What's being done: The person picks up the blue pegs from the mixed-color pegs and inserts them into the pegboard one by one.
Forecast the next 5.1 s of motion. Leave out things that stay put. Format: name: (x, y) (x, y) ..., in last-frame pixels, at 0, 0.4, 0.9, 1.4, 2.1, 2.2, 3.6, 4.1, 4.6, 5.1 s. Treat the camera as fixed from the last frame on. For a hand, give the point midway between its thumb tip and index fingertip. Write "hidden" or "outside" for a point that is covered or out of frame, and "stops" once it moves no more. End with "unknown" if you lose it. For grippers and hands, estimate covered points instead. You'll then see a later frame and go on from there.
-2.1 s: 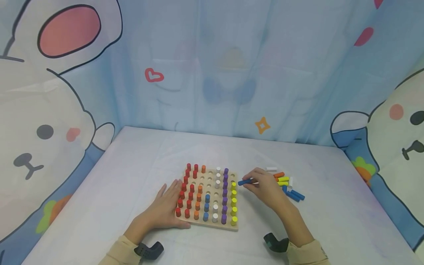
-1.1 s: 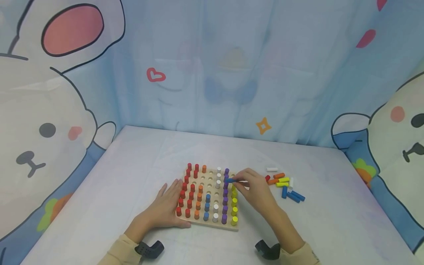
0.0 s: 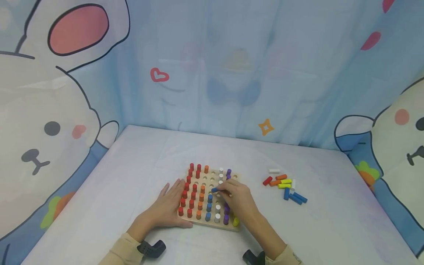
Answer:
right hand: (229, 190) (228, 191) (225, 191) (225, 190) (224, 191) (225, 191) (281, 163) (300, 166) (315, 174) (318, 189)

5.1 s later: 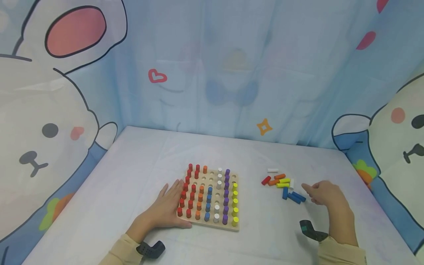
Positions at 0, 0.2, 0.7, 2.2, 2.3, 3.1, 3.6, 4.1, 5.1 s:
blue peg: (299, 197) (299, 197) (299, 197) (302, 191) (303, 191) (303, 189) (303, 183) (298, 177) (285, 174)
right hand: (316, 188) (315, 194) (311, 197) (309, 192) (310, 193) (311, 190) (310, 183) (304, 178) (290, 174)

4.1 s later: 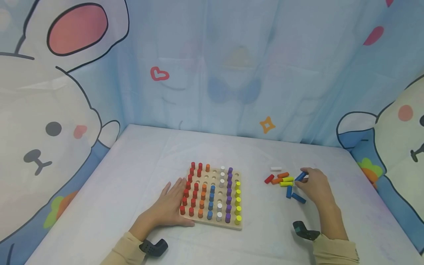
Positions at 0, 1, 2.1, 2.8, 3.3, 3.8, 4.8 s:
blue peg: (301, 176) (288, 172) (267, 172) (254, 171) (239, 171) (229, 177) (215, 181)
right hand: (307, 176) (293, 173) (277, 170) (267, 169) (254, 170) (243, 178) (228, 179)

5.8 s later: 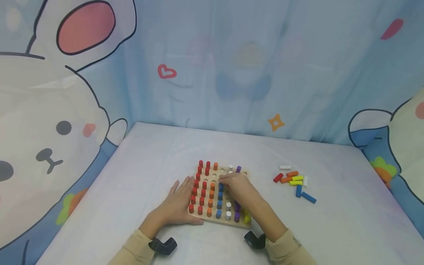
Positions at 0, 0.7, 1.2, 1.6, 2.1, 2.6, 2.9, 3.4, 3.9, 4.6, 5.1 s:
blue peg: (299, 191) (299, 191) (299, 191) (299, 191) (299, 191) (299, 190) (298, 191) (298, 189) (298, 186) (294, 181) (291, 180)
right hand: (232, 182) (259, 169) (312, 166) (319, 180) (311, 189) (307, 190) (306, 191) (305, 191) (305, 188) (300, 182) (296, 182)

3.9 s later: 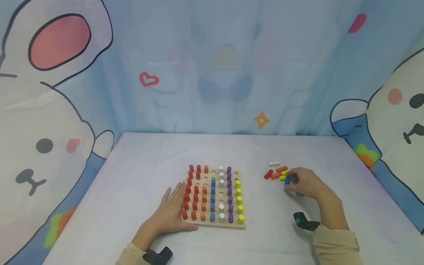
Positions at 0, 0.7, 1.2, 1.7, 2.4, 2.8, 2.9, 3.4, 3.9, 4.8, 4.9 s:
blue peg: (288, 180) (283, 176) (280, 175) (274, 174) (261, 168) (255, 166) (254, 167) (245, 165) (230, 165) (216, 171) (215, 173)
right hand: (295, 181) (290, 176) (286, 176) (282, 174) (273, 165) (268, 165) (266, 166) (257, 165) (243, 163) (228, 170) (227, 171)

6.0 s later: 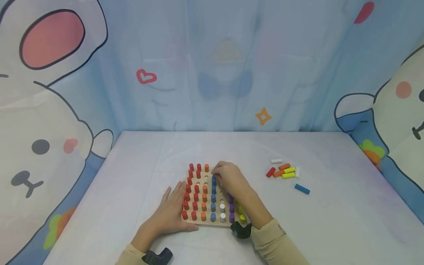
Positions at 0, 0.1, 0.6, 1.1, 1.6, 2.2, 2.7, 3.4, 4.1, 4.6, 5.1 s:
right hand: (225, 173) (225, 173) (225, 173) (233, 168) (265, 158) (310, 173) (312, 183) (307, 184) (306, 181) (309, 186) (308, 185)

